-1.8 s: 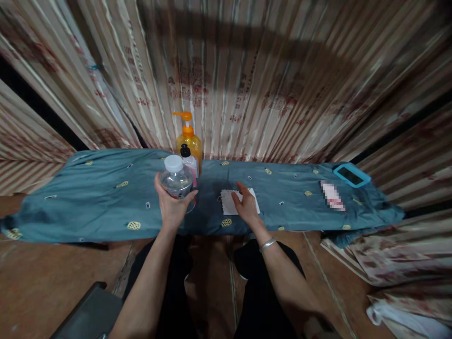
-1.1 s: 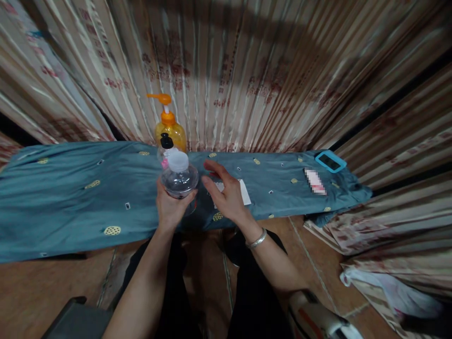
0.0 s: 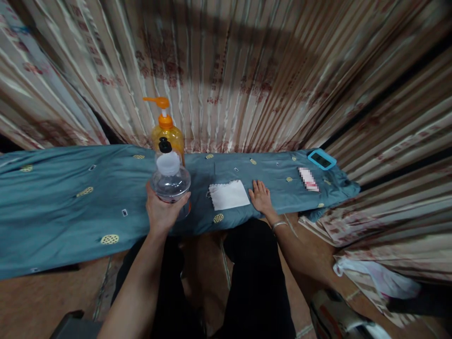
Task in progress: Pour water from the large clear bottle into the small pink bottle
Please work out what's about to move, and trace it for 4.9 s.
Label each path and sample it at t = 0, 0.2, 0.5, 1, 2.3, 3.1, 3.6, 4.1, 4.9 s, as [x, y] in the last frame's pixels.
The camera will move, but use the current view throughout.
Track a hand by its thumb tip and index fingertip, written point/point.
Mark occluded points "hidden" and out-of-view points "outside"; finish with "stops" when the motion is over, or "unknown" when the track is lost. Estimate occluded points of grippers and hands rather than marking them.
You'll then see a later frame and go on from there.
white bottle cap: [168, 163] [172, 163] [168, 165] [149, 171] [150, 172] [152, 173] [194, 162] [262, 194] [262, 196]
left hand: [188, 192]/[160, 178] [189, 190]/[163, 177] [188, 194]/[161, 179] [190, 194]/[163, 178] [191, 194]/[164, 176] [190, 193]/[163, 177] [190, 194]/[164, 177] [190, 194]/[159, 173] [191, 197]/[151, 172]
right hand: [247, 192]/[251, 182] [248, 195]/[251, 186] [220, 177]/[218, 170] [145, 170]/[171, 163] [168, 181]/[160, 162] [175, 170]/[164, 167] [193, 174]/[202, 162] [259, 190]/[261, 191] [257, 197]/[261, 191]

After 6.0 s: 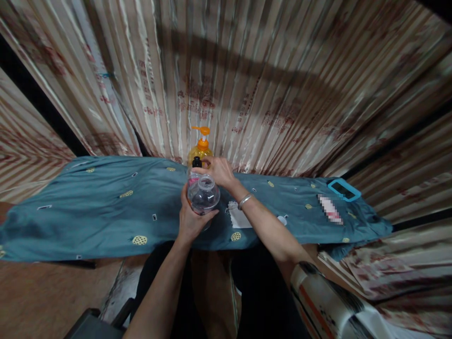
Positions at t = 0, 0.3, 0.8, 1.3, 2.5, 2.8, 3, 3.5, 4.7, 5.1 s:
small clear bottle with pink label: [195, 175] [201, 175] [242, 191] [252, 195] stops
small black cap: [197, 162] [206, 162] [256, 170] [261, 179] [265, 182] [264, 182] [263, 182] [264, 182] [265, 181] [281, 186]
left hand: [216, 210]/[187, 184] [217, 210]/[184, 182] [250, 232]/[244, 203] unknown
right hand: [191, 168]/[200, 163] [198, 166]/[207, 168] [247, 170]/[258, 179] [251, 181]/[263, 187] [253, 188]/[259, 170] [257, 189]/[259, 170] [254, 187]/[262, 169] [257, 188]/[260, 168] [257, 185]/[264, 165] [273, 185]/[281, 171]

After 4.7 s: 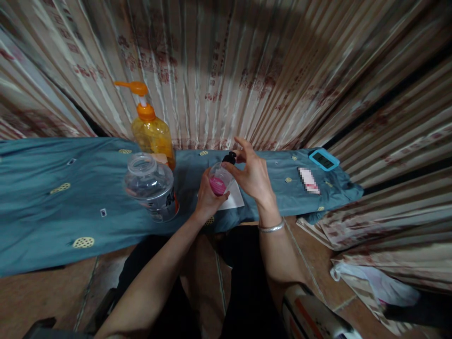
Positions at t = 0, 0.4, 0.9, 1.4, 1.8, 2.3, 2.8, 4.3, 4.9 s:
large clear bottle with silver and orange label: [153, 188] [153, 188] [153, 188] [153, 188] [153, 188] [153, 188] [153, 188] [188, 213] [242, 197]
small black cap: [230, 158] [255, 162] [248, 180] [248, 181] [249, 182] [249, 184] [249, 184] [249, 184] hidden
left hand: [229, 193]/[212, 169] [230, 193]/[211, 168] [225, 193]/[209, 169] [229, 190]/[208, 169] [222, 192]/[210, 172] [223, 192]/[209, 171] [219, 205]/[203, 179] [209, 226]/[180, 194] [267, 222]/[243, 176]
right hand: [224, 163]/[233, 137] [247, 162]/[256, 144] [243, 181]/[246, 174] [239, 177]/[243, 167] [232, 188]/[233, 176] [223, 189]/[224, 181] [239, 192]/[240, 181] [218, 227]/[212, 212] [266, 224]/[231, 216]

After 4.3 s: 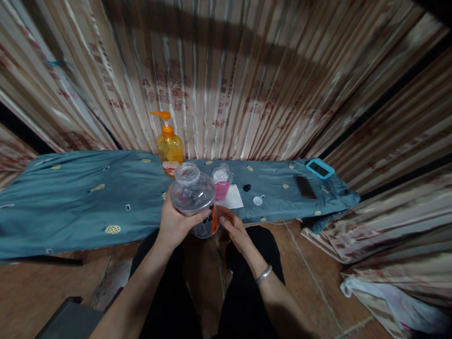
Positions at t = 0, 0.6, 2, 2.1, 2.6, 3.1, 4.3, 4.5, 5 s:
large clear bottle with silver and orange label: [196, 200] [235, 189] [248, 209] [248, 210] [242, 212] [250, 212] stops
left hand: [210, 209]/[190, 188] [248, 199]/[235, 173] [226, 188]/[222, 171] stops
right hand: [219, 218]/[214, 208] [256, 213]/[230, 210] [264, 227]/[253, 223] [264, 228]/[254, 224] [262, 232]/[254, 227] [266, 231]/[256, 227] [269, 235]/[260, 229] [270, 237]/[263, 228] [266, 241]/[259, 230]

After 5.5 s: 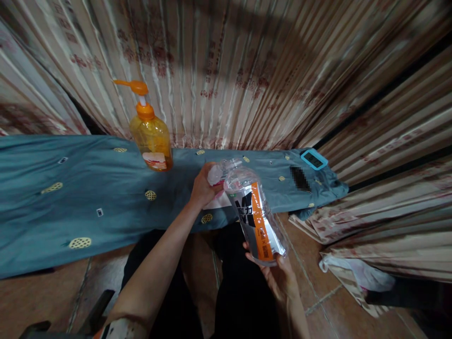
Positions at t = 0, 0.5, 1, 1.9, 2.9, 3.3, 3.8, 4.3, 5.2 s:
left hand: [226, 184]/[218, 168] [224, 186]/[218, 168] [226, 186]/[218, 168] [227, 184]/[218, 168] [226, 183]/[218, 169] [226, 183]/[218, 169] [228, 184]/[218, 168] [228, 183]/[219, 168] [229, 186]/[214, 160]
right hand: [275, 253]/[261, 236] [280, 261]/[267, 237] [277, 261]/[267, 238] [278, 262]/[276, 229] [281, 263]/[272, 238] [280, 263]/[271, 239] [281, 261]/[274, 238] [274, 257]/[263, 241] [273, 245]/[255, 228]

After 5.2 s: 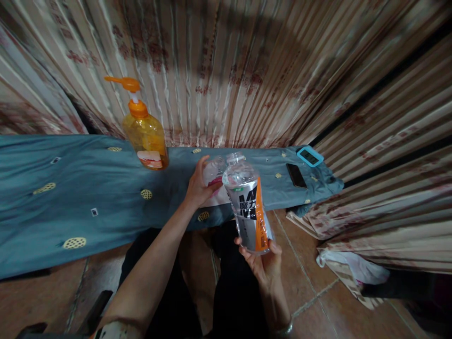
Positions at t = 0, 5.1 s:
small clear bottle with pink label: [214, 173] [185, 186]
right hand: [268, 239]/[251, 224] [314, 173]/[309, 179]

